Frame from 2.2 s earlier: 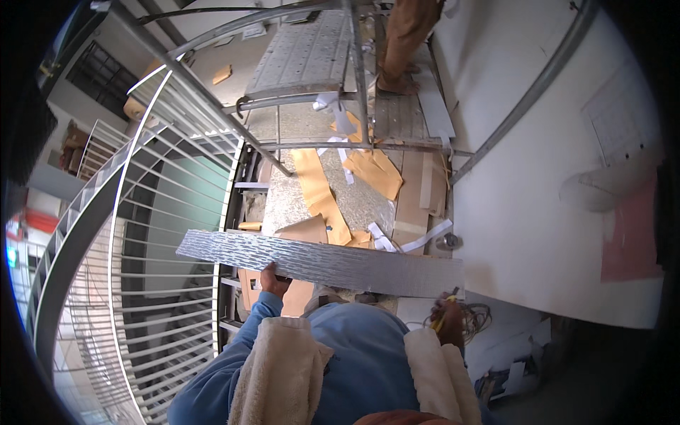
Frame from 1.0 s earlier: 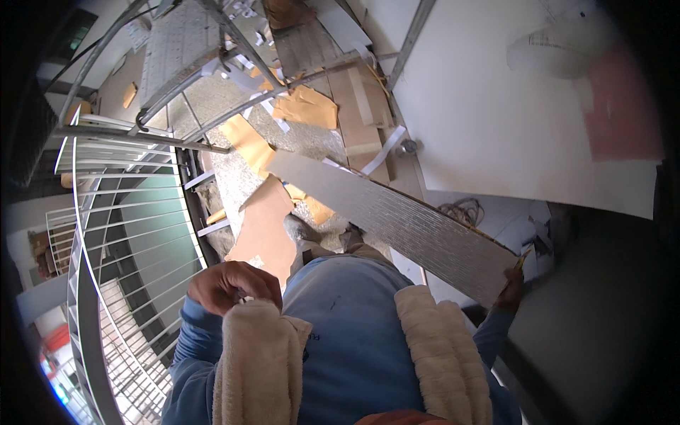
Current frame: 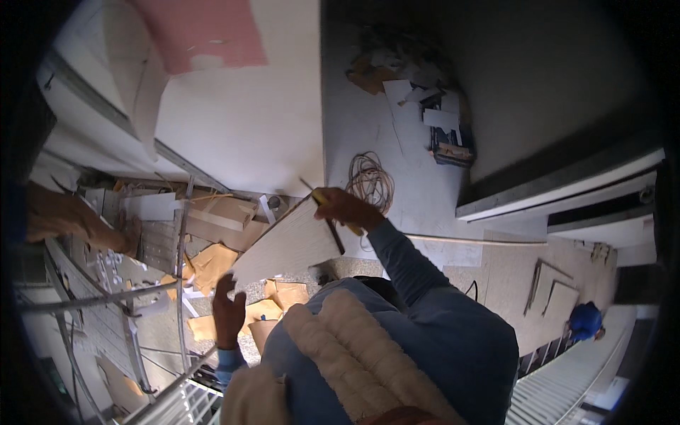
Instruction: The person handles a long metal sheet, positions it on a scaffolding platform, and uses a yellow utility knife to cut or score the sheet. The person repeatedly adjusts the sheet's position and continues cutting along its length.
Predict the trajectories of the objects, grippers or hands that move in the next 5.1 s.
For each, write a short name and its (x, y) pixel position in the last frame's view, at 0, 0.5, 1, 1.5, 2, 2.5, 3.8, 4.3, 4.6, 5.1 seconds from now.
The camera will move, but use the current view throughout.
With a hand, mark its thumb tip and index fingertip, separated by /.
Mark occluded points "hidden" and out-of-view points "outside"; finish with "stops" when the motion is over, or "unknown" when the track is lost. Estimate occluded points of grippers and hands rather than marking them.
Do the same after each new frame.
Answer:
long silver foil-faced sheet: (289, 242) (277, 264) (258, 280) (263, 299) (261, 319) (258, 304) (233, 207) (202, 202) (217, 200) (185, 204)
yellow utility knife: (331, 207) (299, 231) (311, 231) (277, 236) (258, 237) (276, 256) hidden hidden hidden (333, 235)
left hand: (244, 300)/(235, 284) (266, 342)/(270, 342) (238, 322)/(246, 317) (261, 327)/(280, 322) (263, 347)/(262, 333) (253, 327)/(267, 321) (219, 227)/(227, 225) (205, 217)/(211, 216) (207, 218)/(211, 211) (171, 217)/(177, 217)
right hand: (317, 217)/(315, 208) (301, 248)/(299, 236) (300, 242)/(305, 234) (269, 249)/(257, 243) (260, 254)/(250, 247) (270, 272)/(260, 263) (363, 211)/(364, 199) (425, 219)/(424, 214) (377, 207)/(378, 203) (318, 229)/(323, 227)

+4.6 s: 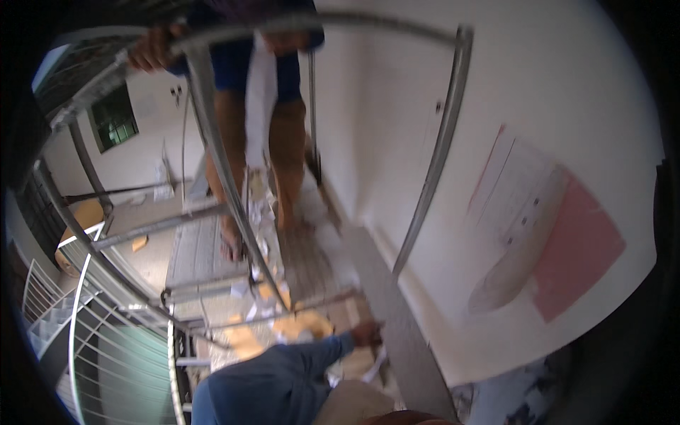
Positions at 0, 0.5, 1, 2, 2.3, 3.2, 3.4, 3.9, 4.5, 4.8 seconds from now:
long silver foil-faced sheet: (395, 324) (367, 291) (314, 257) (286, 269) (287, 257) (308, 260) (315, 260) (318, 258) (317, 256) (319, 253)
yellow utility knife: hidden (423, 424) (364, 336) (360, 289) (343, 306) (331, 322) (345, 314) (351, 316) stops
plain light gray panel: (336, 253) (336, 253) (336, 253) (329, 247) (326, 243) (338, 237) stops
left hand: (380, 327)/(385, 325) (351, 286)/(353, 290) (304, 259)/(306, 250) (269, 253)/(271, 255) (275, 259)/(277, 259) (305, 263)/(302, 265) (313, 265)/(307, 266) (316, 270)/(311, 272) (318, 267)/(310, 267) (331, 269)/(325, 247)
right hand: outside (420, 411)/(421, 412) (361, 330)/(362, 330) (355, 284)/(361, 281) (341, 304)/(347, 300) (330, 311)/(333, 317) (341, 306)/(347, 312) (348, 307)/(350, 313) (350, 310)/(352, 316) (351, 313)/(352, 318)

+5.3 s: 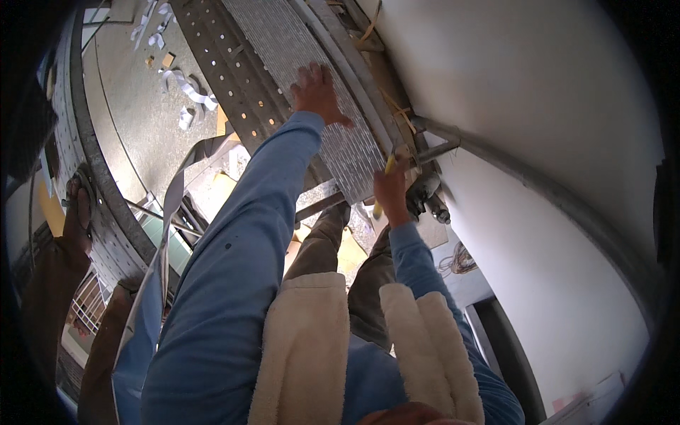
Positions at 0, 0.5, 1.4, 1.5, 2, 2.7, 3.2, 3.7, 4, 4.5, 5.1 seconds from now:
long silver foil-faced sheet: (308, 74) (302, 74) (307, 82) (308, 83) (309, 81) (316, 96) (325, 106) (330, 115) (331, 117) (334, 121) (335, 122)
yellow utility knife: (388, 170) (328, 39) (323, 45) (323, 46) (330, 60) (341, 75) (353, 96) (364, 116) (371, 132) (380, 150) (389, 165)
right hand: (379, 169)/(400, 155) (331, 51)/(337, 42) (321, 54)/(331, 47) (322, 55)/(332, 48) (330, 68)/(337, 65) (339, 92)/(350, 79) (342, 113)/(360, 97) (368, 126)/(372, 117) (376, 140)/(377, 131) (384, 159)/(387, 148) (392, 176)/(396, 162)

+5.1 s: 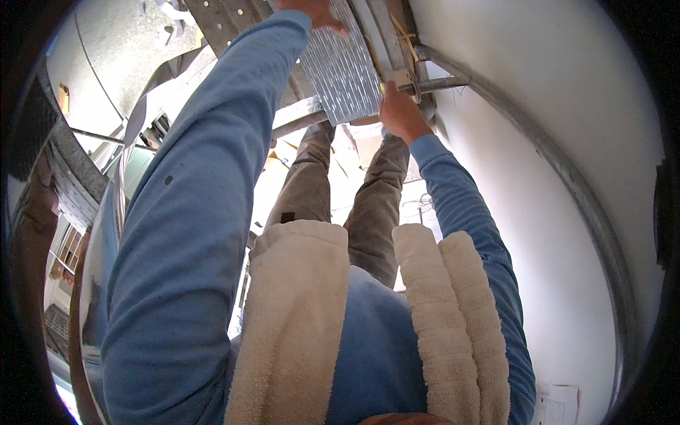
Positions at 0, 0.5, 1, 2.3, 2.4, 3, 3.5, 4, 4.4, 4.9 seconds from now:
long silver foil-faced sheet: (327, 34) (331, 39) (332, 53) (328, 42) (326, 40) outside outside outside outside (314, 2)
yellow utility knife: (384, 88) (388, 97) (389, 94) (407, 170) (402, 132) outside outside outside outside (400, 37)
left hand: (343, 29)/outside (340, 26)/outside (371, 82)/(346, 19) (377, 68)/(355, 8) (368, 81)/(348, 17) (373, 89)/(349, 23) (378, 92)/(351, 26) (377, 91)/(354, 26) (375, 90)/(352, 24) (371, 80)/(349, 22)
right hand: (386, 101)/(393, 86) (388, 105)/(396, 93) (389, 104)/(396, 92) (402, 152)/(404, 141) (399, 143)/(405, 133) outside outside outside outside (392, 14)/(386, 22)

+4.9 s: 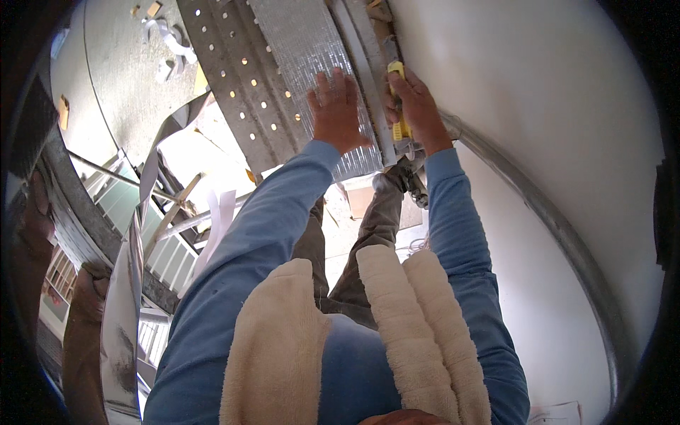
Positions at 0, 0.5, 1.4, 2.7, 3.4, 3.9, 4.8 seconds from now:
long silver foil-faced sheet: (317, 58) (312, 58) (312, 58) (305, 56) (325, 83) (334, 110) (345, 126)
yellow utility knife: (397, 98) (372, 129) (368, 137) (339, 20) (354, 68) (368, 113) (386, 167)
left hand: (367, 138)/(348, 79) (367, 79)/(353, 76) (250, 71)/(229, 38) (357, 108)/(337, 45) (352, 98)/(332, 40) stops
right hand: (392, 75)/(384, 82) (362, 110)/(355, 118) (359, 117)/(358, 122) (331, 20)/(337, 20) (349, 84)/(359, 70) (372, 125)/(374, 115) (388, 181)/(392, 168)

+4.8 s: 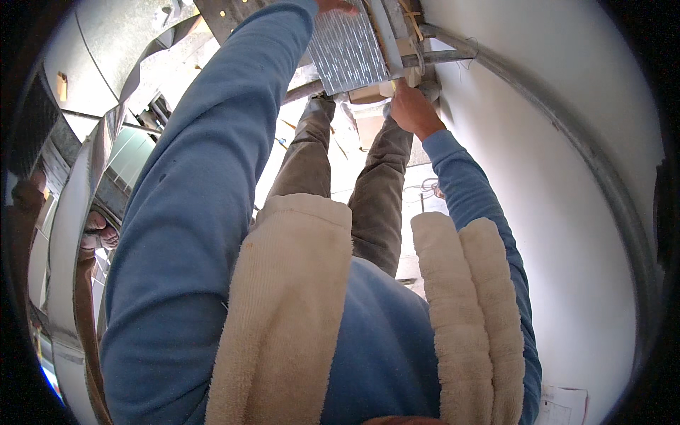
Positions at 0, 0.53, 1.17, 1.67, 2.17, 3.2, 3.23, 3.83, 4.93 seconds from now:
long silver foil-faced sheet: (340, 27) outside outside outside outside outside outside outside outside
yellow utility knife: (394, 86) (402, 4) outside outside (474, 0) (449, 85) (447, 85) (424, 87) (412, 163)
left hand: (352, 9)/outside (358, 13)/outside (364, 13)/outside (363, 12)/outside (359, 9)/outside (354, 8)/outside (355, 7)/outside outside (318, 15)/(327, 16)
right hand: (397, 100)/(402, 88) outside/(384, 1) outside outside unknown

